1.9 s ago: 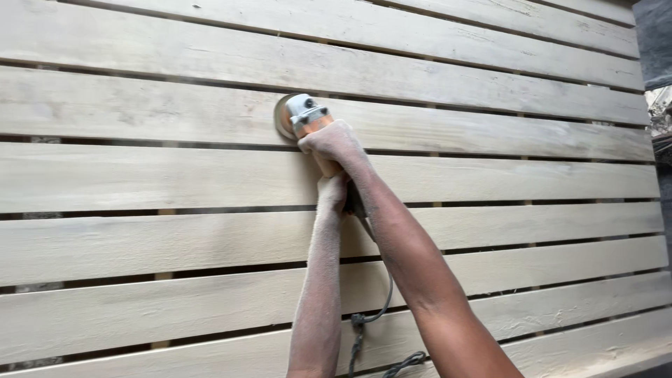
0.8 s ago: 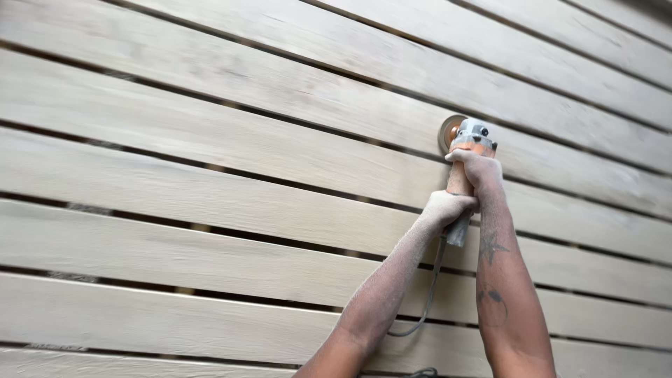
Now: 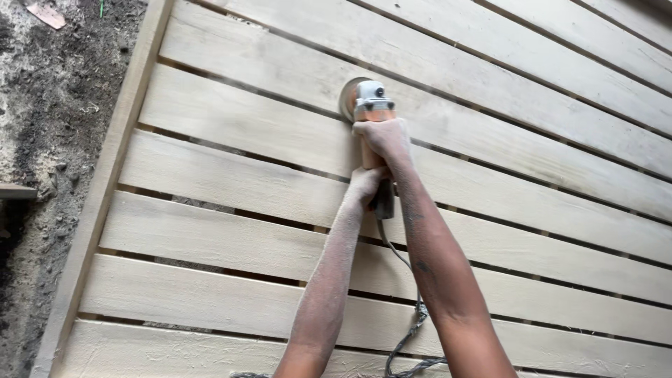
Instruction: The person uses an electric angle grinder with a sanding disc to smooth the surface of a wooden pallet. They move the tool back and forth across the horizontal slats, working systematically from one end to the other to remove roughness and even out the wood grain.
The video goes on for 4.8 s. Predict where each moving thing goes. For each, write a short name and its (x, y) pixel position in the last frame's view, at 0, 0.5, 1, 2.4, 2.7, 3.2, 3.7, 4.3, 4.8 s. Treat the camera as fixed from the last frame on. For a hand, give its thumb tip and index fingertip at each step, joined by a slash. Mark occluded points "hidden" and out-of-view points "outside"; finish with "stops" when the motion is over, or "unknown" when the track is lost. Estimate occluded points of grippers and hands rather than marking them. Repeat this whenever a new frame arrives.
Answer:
orange and silver corded angle grinder: (374, 134) (450, 157) (377, 131) (432, 161) (448, 167) (349, 128) (474, 167) (378, 128) (463, 142)
left hand: (393, 171)/(391, 173) (465, 192)/(459, 194) (396, 161)/(395, 164) (440, 197)/(438, 199) (454, 200)/(450, 205) (370, 158)/(370, 160) (484, 202)/(476, 206) (398, 158)/(396, 164) (477, 175)/(472, 180)
right hand: (360, 133)/(376, 132) (434, 150)/(449, 148) (363, 123)/(380, 114) (420, 153)/(426, 152) (436, 157)/(441, 156) (337, 126)/(351, 126) (460, 159)/(462, 157) (365, 127)/(374, 125) (452, 137)/(455, 132)

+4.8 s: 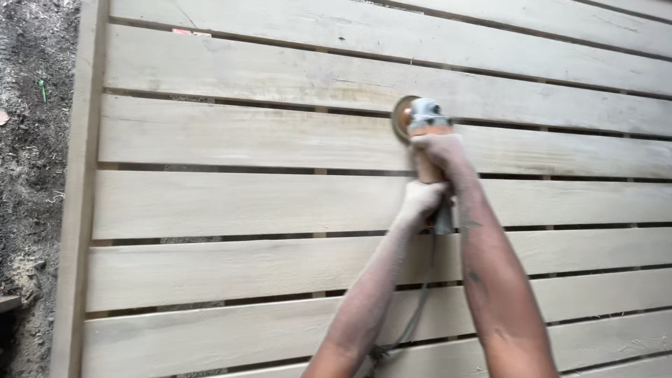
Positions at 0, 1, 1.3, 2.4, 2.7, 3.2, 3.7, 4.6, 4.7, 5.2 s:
orange and silver corded angle grinder: (429, 149) (353, 158) (387, 168) (426, 167) (403, 169) (475, 180) (423, 177) (458, 168) (470, 172) (450, 180)
left hand: (449, 186)/(446, 190) (385, 186)/(382, 186) (415, 196)/(413, 197) (451, 205)/(447, 207) (433, 202)/(427, 203) (496, 221)/(488, 222) (443, 210)/(442, 212) (482, 206)/(475, 208) (491, 209)/(485, 211) (471, 216)/(466, 217)
right hand: (417, 145)/(420, 137) (340, 159)/(354, 149) (370, 171)/(372, 154) (411, 167)/(420, 158) (388, 172)/(402, 164) (460, 178)/(458, 169) (407, 175)/(408, 163) (442, 169)/(455, 158) (454, 169)/(466, 162) (433, 177)/(447, 168)

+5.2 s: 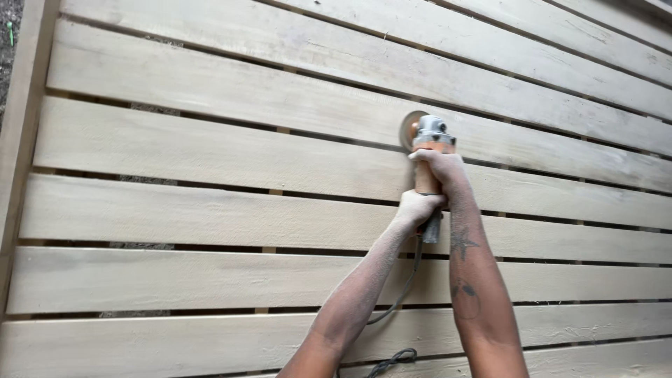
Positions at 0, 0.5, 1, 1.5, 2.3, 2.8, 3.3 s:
orange and silver corded angle grinder: (429, 164) (419, 159) (424, 164) (427, 164) (412, 150) (391, 152) (406, 150)
left hand: (446, 200)/(441, 201) (441, 192)/(432, 192) (442, 196)/(437, 198) (446, 199)/(440, 201) (436, 182)/(430, 185) stops
right hand: (414, 159)/(428, 153) (402, 160)/(416, 149) (405, 163)/(417, 155) (408, 163)/(420, 156) (395, 152)/(410, 140) (385, 154)/(401, 140) (394, 153)/(407, 147)

